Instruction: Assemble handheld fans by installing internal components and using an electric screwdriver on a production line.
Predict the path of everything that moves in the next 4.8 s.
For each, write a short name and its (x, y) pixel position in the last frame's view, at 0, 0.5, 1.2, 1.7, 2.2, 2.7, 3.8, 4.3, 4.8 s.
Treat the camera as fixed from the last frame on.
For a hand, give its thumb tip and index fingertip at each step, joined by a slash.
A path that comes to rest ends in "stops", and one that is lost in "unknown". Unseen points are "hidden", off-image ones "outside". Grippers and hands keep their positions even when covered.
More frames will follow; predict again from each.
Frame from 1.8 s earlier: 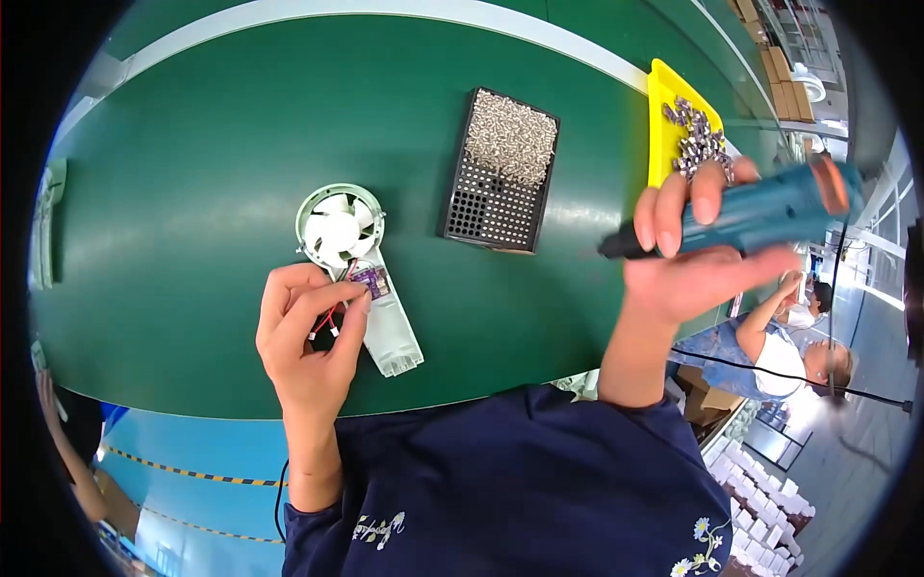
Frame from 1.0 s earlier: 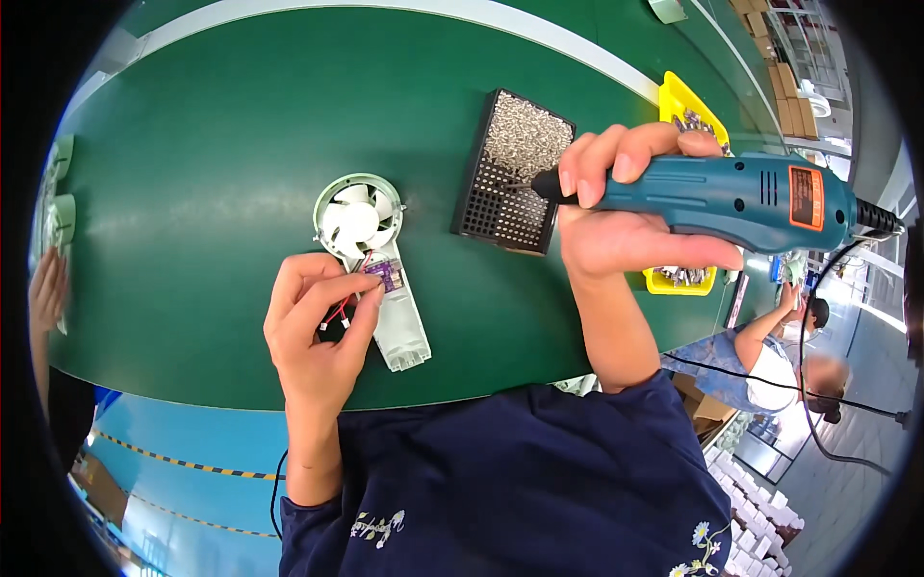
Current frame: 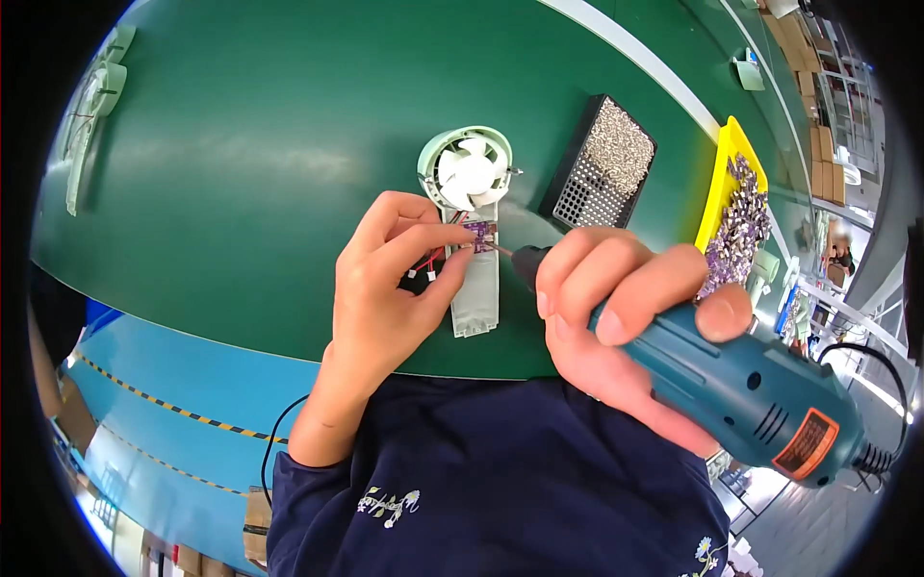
teal electric screwdriver: (700, 368) (684, 391) (680, 215) stops
pale green handheld fan body: (474, 228) (466, 231) (491, 231) (507, 236) (619, 109) (556, 20) outside outside outside
left hand: (458, 251)/(461, 235) (463, 251)/(469, 234) (464, 241)/(465, 226) (469, 241)/(474, 224) (477, 122)/(486, 103) (440, 83)/(447, 70) (447, 57)/(446, 36) (429, 68)/(426, 67) (440, 30)/(438, 25)
right hand: (694, 485)/(746, 327) (702, 466)/(700, 296) (628, 257)/(641, 224) (486, 240)/(466, 218) (496, 134)/(478, 118) (485, 78)/(468, 74) (447, 28)/(460, 36) outside outside

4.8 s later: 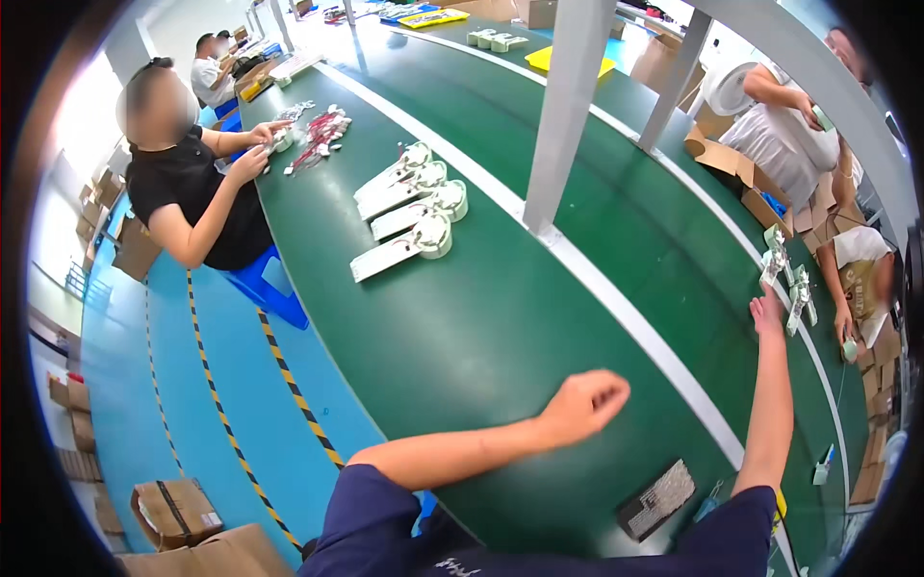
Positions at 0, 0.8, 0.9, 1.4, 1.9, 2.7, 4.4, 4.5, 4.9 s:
pale green handheld fan body: (407, 247) (398, 265) (422, 297) (552, 475) (536, 480) (549, 489) stops
small purple circuit board: hidden hidden hidden hidden (690, 537) (544, 502) (548, 497) stops
left hand: (613, 393)/(614, 387) (394, 250)/(396, 246) (421, 279)/(423, 272) (528, 458)/(531, 457) (521, 472)/(523, 468) (529, 484)/(532, 476) stops
right hand: (760, 275)/(757, 278) (738, 558)/(737, 552) (737, 557)/(744, 553) (743, 517)/(754, 509) (699, 539)/(700, 523) (555, 512)/(573, 494) (547, 508)/(555, 489) stops

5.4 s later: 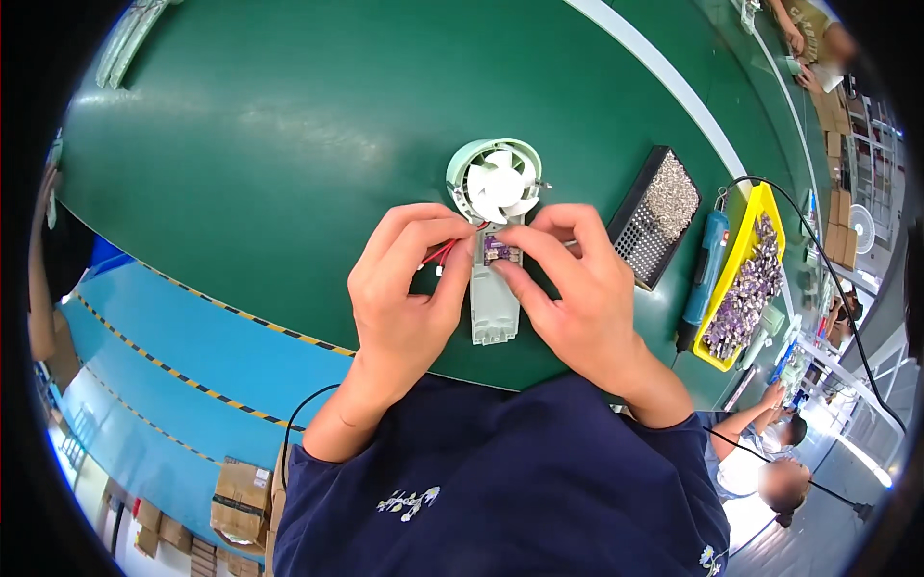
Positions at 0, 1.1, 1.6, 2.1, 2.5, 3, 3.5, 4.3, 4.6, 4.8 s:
teal electric screwdriver: (705, 274) (704, 261) (783, 334) (792, 298) (788, 300) (787, 310) (760, 386) (698, 412) (796, 316) (800, 342)
pale green handheld fan body: (495, 239) (481, 238) (466, 237) (477, 236) (477, 237) (482, 237) (499, 238) (505, 239) (503, 218) (562, 109)
small purple circuit board: (501, 250) (479, 244) (465, 245) (478, 243) (479, 243) (486, 242) (503, 245) (511, 244) (511, 221) (567, 111)
left hand: (462, 239)/(462, 227) (455, 260)/(458, 246) (446, 259)/(444, 247) (454, 259)/(451, 246) (455, 258)/(453, 245) (459, 257)/(457, 244) (476, 255)/(477, 244) (487, 254)/(486, 242) (491, 217)/(495, 202) (554, 103)/(553, 87)
right hand: (508, 269)/(510, 238) (696, 262)/(715, 257) (796, 408)/(841, 301) (802, 364)/(837, 272) (795, 367)/(834, 269) (784, 369)/(829, 271) (763, 510)/(875, 375) (741, 477)/(821, 274) (822, 382)/(849, 232) (822, 384)/(845, 291)

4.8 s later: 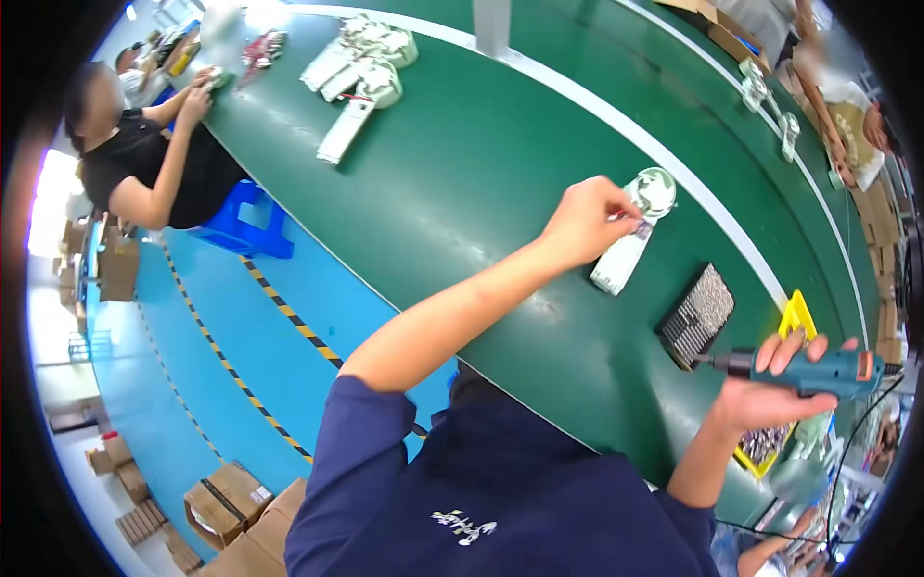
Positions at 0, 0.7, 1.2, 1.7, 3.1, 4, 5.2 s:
teal electric screwdriver: (801, 371) (739, 358) (737, 366) (737, 366) (737, 366) (737, 366) (788, 357)
pale green handheld fan body: (635, 228) (646, 202) stops
pale green handheld fan body: (358, 111) (326, 108) (439, 204) (596, 338) (603, 343) (601, 344) (592, 341)
small purple circuit board: (638, 229) (649, 197) stops
small purple circuit board: hidden hidden hidden (679, 374) (602, 348) (607, 347) (598, 347)
left hand: (631, 226)/(632, 215) (317, 101)/(320, 90) (423, 184)/(426, 175) (582, 336)/(590, 326) (590, 334)/(595, 325) (585, 357)/(596, 343) (582, 353)/(588, 342)
right hand: (831, 407)/(844, 333) (714, 357)/(750, 346) (791, 355)/(795, 350) (685, 385)/(685, 356) (606, 365)/(617, 347) (614, 371)/(638, 340) (794, 424)/(803, 323)

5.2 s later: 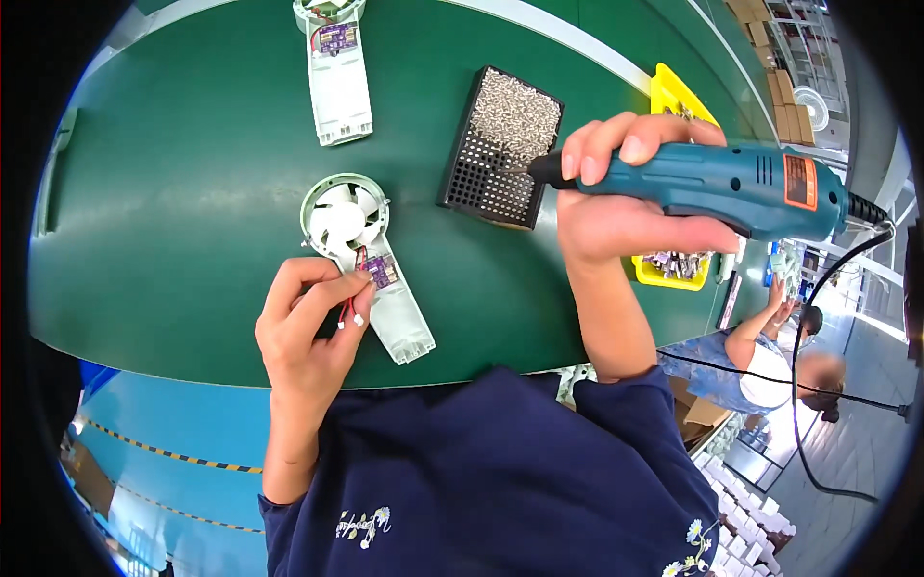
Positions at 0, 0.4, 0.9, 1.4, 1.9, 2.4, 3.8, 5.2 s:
teal electric screwdriver: (693, 182) (693, 181) (718, 255) (590, 381) (589, 392) (659, 153) (614, 189) (614, 189)
pale green handheld fan body: (336, 50) (336, 50) (336, 50) (336, 50) (336, 50) (336, 50) (348, 35) (320, 50)
pale green handheld fan body: (370, 265) (372, 263) (376, 263) (374, 267) (367, 258) (393, 270) (440, 34) (391, 44)
small purple circuit board: (378, 271) (380, 269) (382, 267) (379, 272) (370, 262) hidden (443, 40) (395, 39)
left hand: (365, 288)/(357, 277) (366, 286)/(359, 277) (373, 282)/(365, 273) (383, 286)/(376, 273) (378, 280)/(379, 261) (408, 265)/(406, 258) (390, 33)/(380, 36) unknown
right hand: (736, 284)/(704, 118) (730, 286)/(699, 109) (757, 391)/(788, 201) (625, 492)/(587, 390) (561, 508)/(486, 394) (652, 148)/(678, 127) (420, 45)/(408, 42) (567, 206)/(545, 182)

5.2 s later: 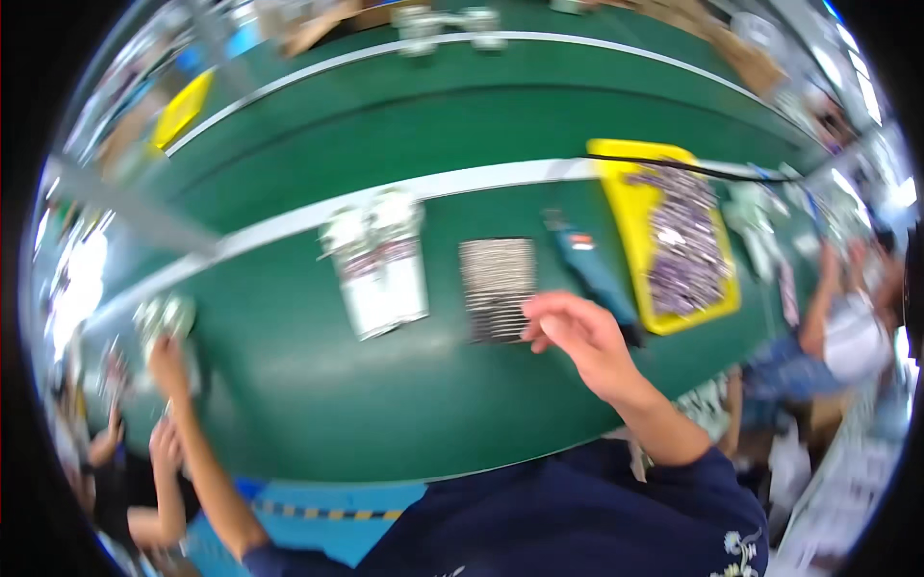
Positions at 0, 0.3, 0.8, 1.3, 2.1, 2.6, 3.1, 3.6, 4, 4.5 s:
teal electric screwdriver: (592, 274) (592, 274) (592, 274) (592, 274) (592, 274) (592, 274) (592, 274) (592, 274) (604, 252) (617, 246)
pale green handheld fan body: (180, 343) (263, 365) (419, 401) (420, 401) (421, 402) (423, 403) (417, 397) (434, 403) (410, 403) (411, 409)
left hand: (178, 327)/(177, 327) (241, 368)/(241, 360) (396, 410)/(395, 398) (401, 414)/(393, 409) (400, 410)/(392, 405) unknown
right hand: (556, 316)/(538, 305) (695, 215)/(694, 204) (665, 195)/(663, 175) (450, 411)/(429, 385) (446, 406)/(415, 395) (445, 413)/(416, 400) (440, 408)/(412, 395) (553, 313)/(553, 285) (593, 276)/(615, 249) (652, 309)/(623, 162)

